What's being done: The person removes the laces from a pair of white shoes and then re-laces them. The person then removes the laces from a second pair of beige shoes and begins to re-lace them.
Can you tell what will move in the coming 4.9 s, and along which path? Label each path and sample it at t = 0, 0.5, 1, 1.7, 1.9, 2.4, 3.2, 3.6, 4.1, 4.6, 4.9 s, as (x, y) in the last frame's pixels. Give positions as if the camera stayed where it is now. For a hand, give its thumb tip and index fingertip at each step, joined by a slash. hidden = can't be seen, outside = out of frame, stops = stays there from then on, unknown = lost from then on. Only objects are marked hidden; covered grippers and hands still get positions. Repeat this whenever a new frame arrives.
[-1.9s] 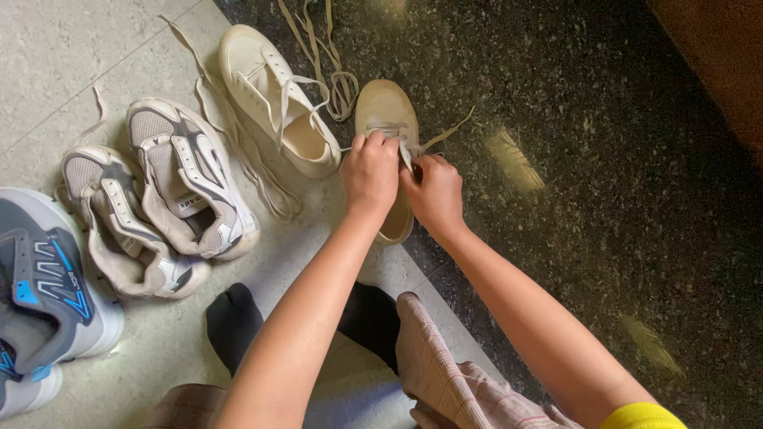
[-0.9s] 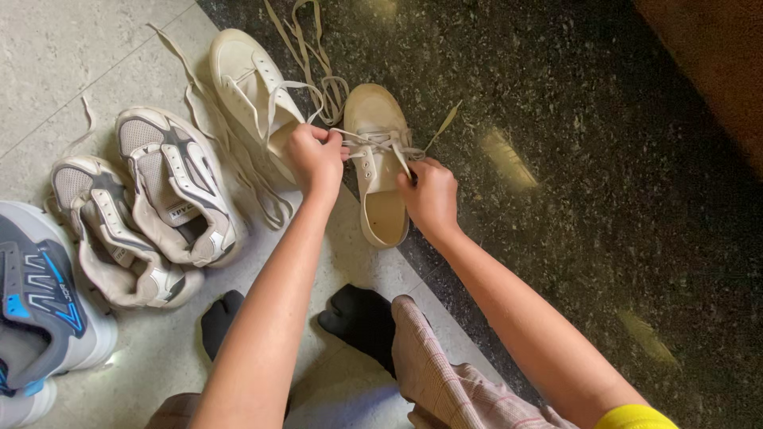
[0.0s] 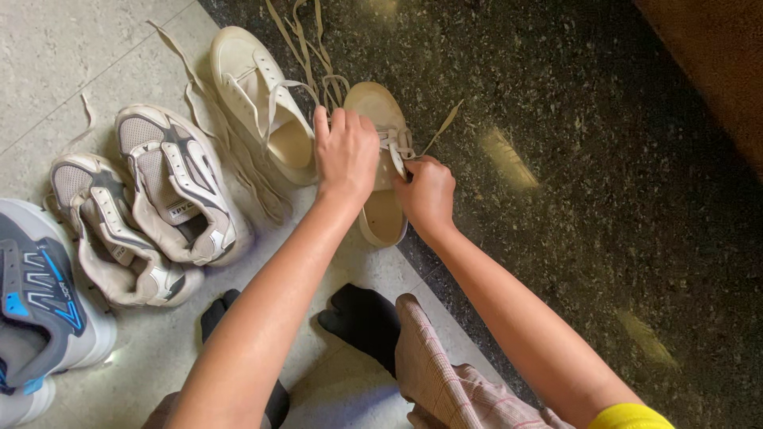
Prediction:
beige flat shoelace: (384, 139) (352, 136) (379, 138) (347, 123) (372, 133) (363, 135) (339, 123) (340, 124) (366, 134) stops
left hand: (358, 137)/(359, 131) (301, 106)/(305, 94) (367, 142)/(370, 143) (280, 92)/(285, 84) (367, 138)/(371, 129) (343, 125)/(345, 126) (375, 144)/(380, 141) (373, 145)/(378, 137) (354, 111)/(355, 116) (356, 152)/(354, 151) (371, 167)/(356, 156)
right hand: (399, 177)/(404, 166) (397, 175)/(402, 157) (402, 176)/(402, 162) (397, 176)/(400, 162) (396, 174)/(401, 164) (394, 177)/(400, 168) (394, 173)/(399, 166) (394, 175)/(399, 170) (393, 178)/(401, 164) (375, 165)/(375, 146) (381, 162)/(373, 145)

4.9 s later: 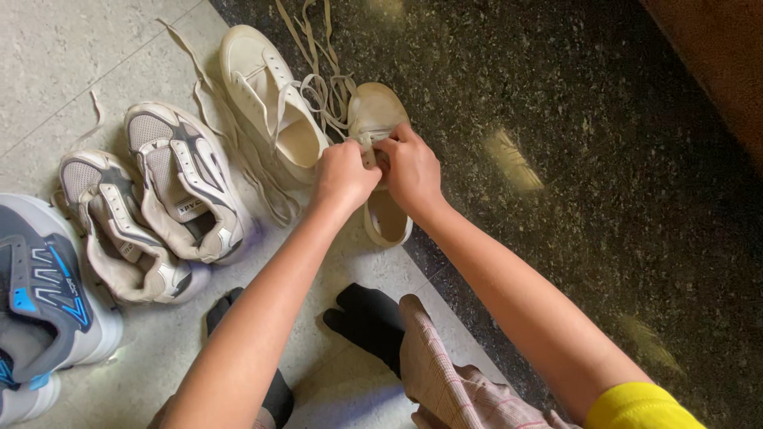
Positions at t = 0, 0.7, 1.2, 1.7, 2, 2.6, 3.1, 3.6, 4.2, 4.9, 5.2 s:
beige flat shoelace: (366, 136) (367, 140) (384, 138) (365, 141) (378, 136) (380, 135) (373, 139) (392, 137) (399, 145) (390, 140) (391, 138)
left hand: (374, 167)/(359, 156) (376, 171)/(354, 156) (366, 172)/(356, 162) (374, 172)/(359, 169) (369, 170)/(354, 172) (369, 172)/(356, 173) (370, 167)/(357, 171) (365, 167)/(354, 175) (372, 169)/(360, 172) (367, 181)/(361, 178) (362, 176)/(363, 179)
right hand: (384, 162)/(376, 145) (387, 152)/(387, 144) (427, 134)/(430, 125) (376, 158)/(378, 150) (404, 137)/(405, 134) (413, 133)/(414, 119) (389, 148)/(392, 141) (440, 117)/(439, 122) (435, 128)/(438, 119) (389, 158)/(389, 149) (389, 156)/(395, 152)

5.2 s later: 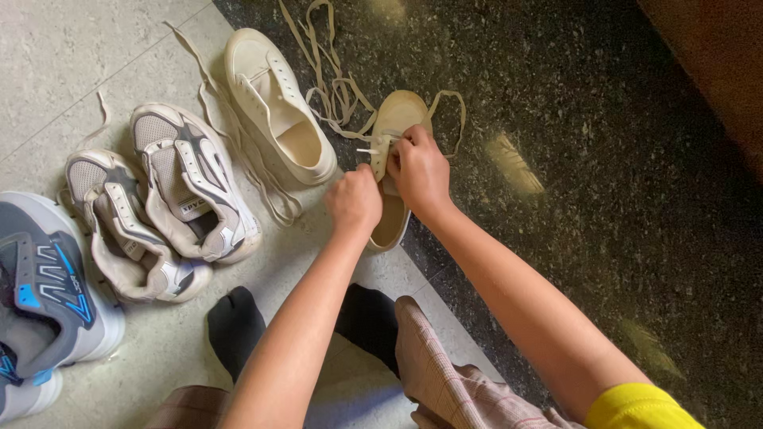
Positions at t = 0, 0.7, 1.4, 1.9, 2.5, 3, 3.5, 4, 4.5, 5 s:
beige flat shoelace: (393, 139) (413, 139) (387, 132) (386, 133) (404, 139) (409, 139) (385, 133) (390, 130) (393, 133) (374, 134)
left hand: (364, 177)/(365, 180) (367, 180)/(357, 183) (386, 177)/(359, 172) (382, 167)/(387, 144) (385, 152)/(391, 138) (385, 136)/(386, 134) (362, 132)/(361, 123) (383, 138)/(389, 131) (375, 135)/(376, 130) (350, 125)/(349, 128)
right hand: (391, 158)/(398, 154) (435, 137)/(438, 148) (393, 170)/(417, 134) (390, 173)/(412, 142) (406, 168)/(410, 154) (406, 159)/(411, 156) (410, 159)/(417, 156) (401, 168)/(414, 158) (401, 182)/(413, 175) (409, 179)/(415, 173)

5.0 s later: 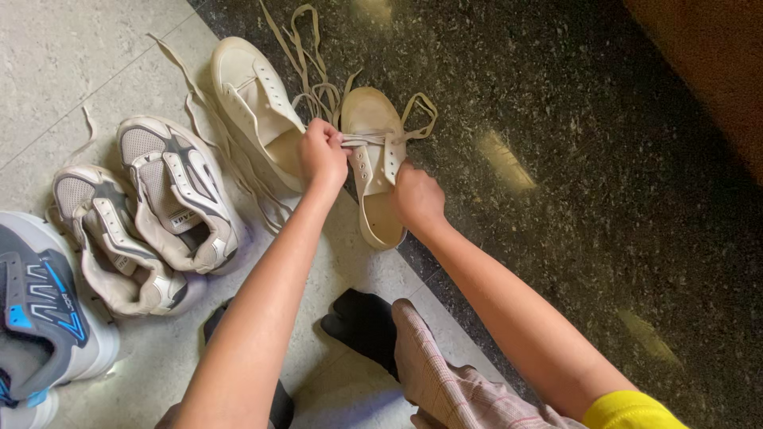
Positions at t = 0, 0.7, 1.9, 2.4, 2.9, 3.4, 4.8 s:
beige flat shoelace: (364, 139) (371, 138) (368, 140) (376, 142) (340, 125) (375, 140) (341, 124)
left hand: (338, 131)/(337, 134) (353, 134)/(356, 137) (348, 126)/(349, 130) (356, 137)/(362, 138) (279, 87)/(281, 84) (360, 136)/(366, 135) (362, 140)/(365, 139)

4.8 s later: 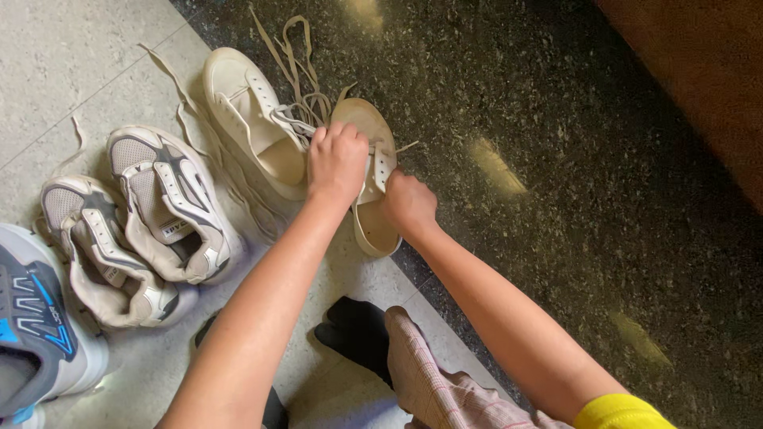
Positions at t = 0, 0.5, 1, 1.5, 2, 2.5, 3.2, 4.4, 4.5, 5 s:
beige flat shoelace: (334, 133) (361, 148) (346, 141) (333, 130) (330, 133) (323, 133) (325, 151) (359, 61) (349, 66) (346, 140)
left hand: (355, 149)/(358, 148) (353, 145)/(358, 139) (326, 131)/(329, 131) (361, 148)/(363, 142) (356, 155)/(358, 143) (344, 146)/(347, 143) (323, 138)/(330, 141) outside outside (355, 166)/(342, 155)
right hand: (393, 192)/(398, 184) (390, 192)/(397, 179) (391, 191)/(399, 180) (392, 195)/(397, 185) (389, 196)/(396, 187) (389, 195)/(393, 184) (391, 197)/(392, 192) (336, 135)/(333, 113) (350, 121)/(355, 77) (369, 151)/(368, 138)

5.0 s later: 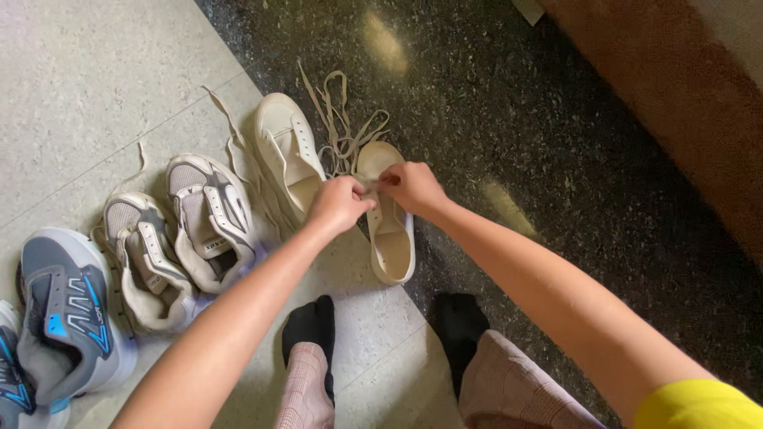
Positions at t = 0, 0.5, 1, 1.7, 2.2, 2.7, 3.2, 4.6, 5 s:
beige flat shoelace: (364, 179) (374, 185) (371, 185) (376, 183) (377, 183) (380, 183) (377, 173) stops
left hand: (371, 203)/(359, 193) (384, 211)/(364, 198) (374, 209)/(366, 197) (374, 207)/(360, 188) (373, 209)/(365, 187) (373, 208)/(363, 185) (372, 210)/(359, 178) (378, 208)/(362, 172) (377, 203)/(356, 167)
right hand: (384, 190)/(384, 179) (393, 189)/(400, 186) (381, 202)/(379, 192) (396, 189)/(398, 184) (384, 199)/(380, 188) (396, 176)/(403, 175) (393, 184)/(390, 176) (383, 194)/(380, 186) (391, 179)/(394, 172)

